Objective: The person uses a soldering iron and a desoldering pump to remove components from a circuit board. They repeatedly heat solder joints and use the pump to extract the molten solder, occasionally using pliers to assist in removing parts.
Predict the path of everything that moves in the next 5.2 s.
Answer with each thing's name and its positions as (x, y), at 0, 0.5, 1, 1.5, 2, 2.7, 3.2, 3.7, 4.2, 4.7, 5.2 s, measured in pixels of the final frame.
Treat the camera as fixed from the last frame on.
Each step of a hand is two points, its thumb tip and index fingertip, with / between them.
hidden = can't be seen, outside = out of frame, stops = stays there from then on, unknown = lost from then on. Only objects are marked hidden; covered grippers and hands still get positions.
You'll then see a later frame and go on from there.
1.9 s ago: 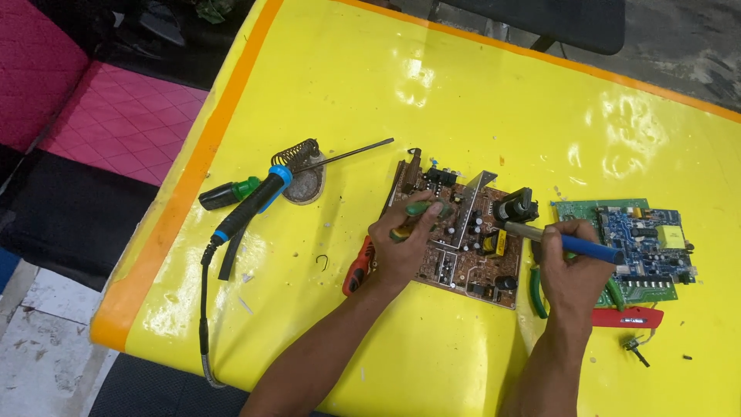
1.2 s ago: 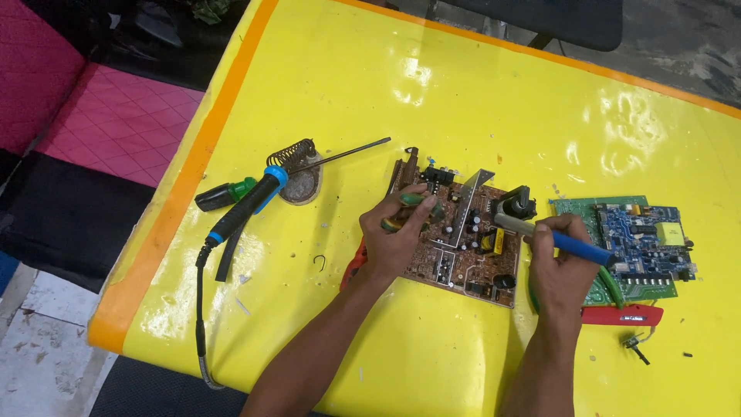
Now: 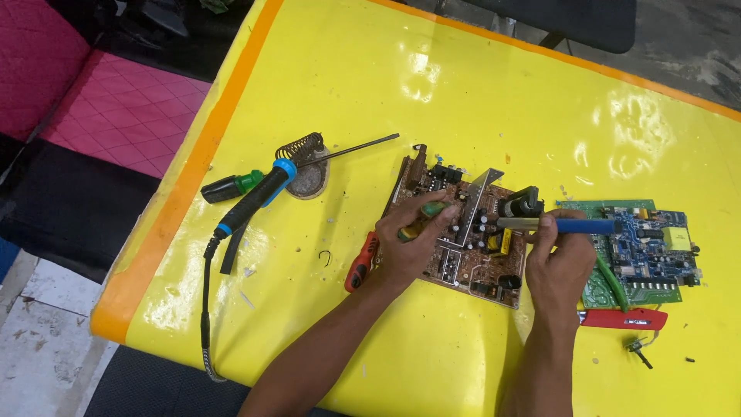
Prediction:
blue-handled tool with metal tip: (558, 225) (553, 216) (554, 218) (546, 221) (534, 220) (541, 219) (539, 220) (539, 220) (538, 221) (534, 225) (531, 229)
right hand: (551, 217)/(544, 221) (536, 211)/(541, 209) (534, 214)/(543, 212) (526, 214)/(537, 206) (520, 208)/(528, 201) (523, 209)/(531, 200) (524, 208)/(532, 200) (523, 207)/(531, 199) (519, 211)/(524, 207) (514, 220)/(522, 220) (515, 222)/(520, 222)

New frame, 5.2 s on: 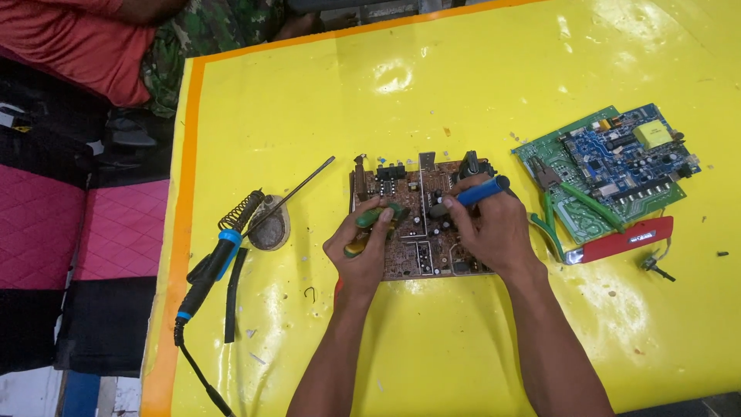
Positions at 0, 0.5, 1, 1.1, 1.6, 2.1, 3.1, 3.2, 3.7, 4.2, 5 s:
blue-handled tool with metal tip: (468, 198) (474, 197) (478, 196) (477, 197) (472, 198) (489, 201) (432, 214) (441, 209) (441, 211) (439, 214) (437, 216)
right hand: (449, 198)/(456, 195) (452, 201)/(459, 198) (456, 197)/(463, 196) (456, 195)/(463, 195) (449, 200)/(457, 198) (463, 193)/(466, 187) (410, 209)/(411, 201) (419, 210)/(419, 202) (417, 210)/(421, 202) (415, 212)/(418, 206) (417, 215)/(418, 208)

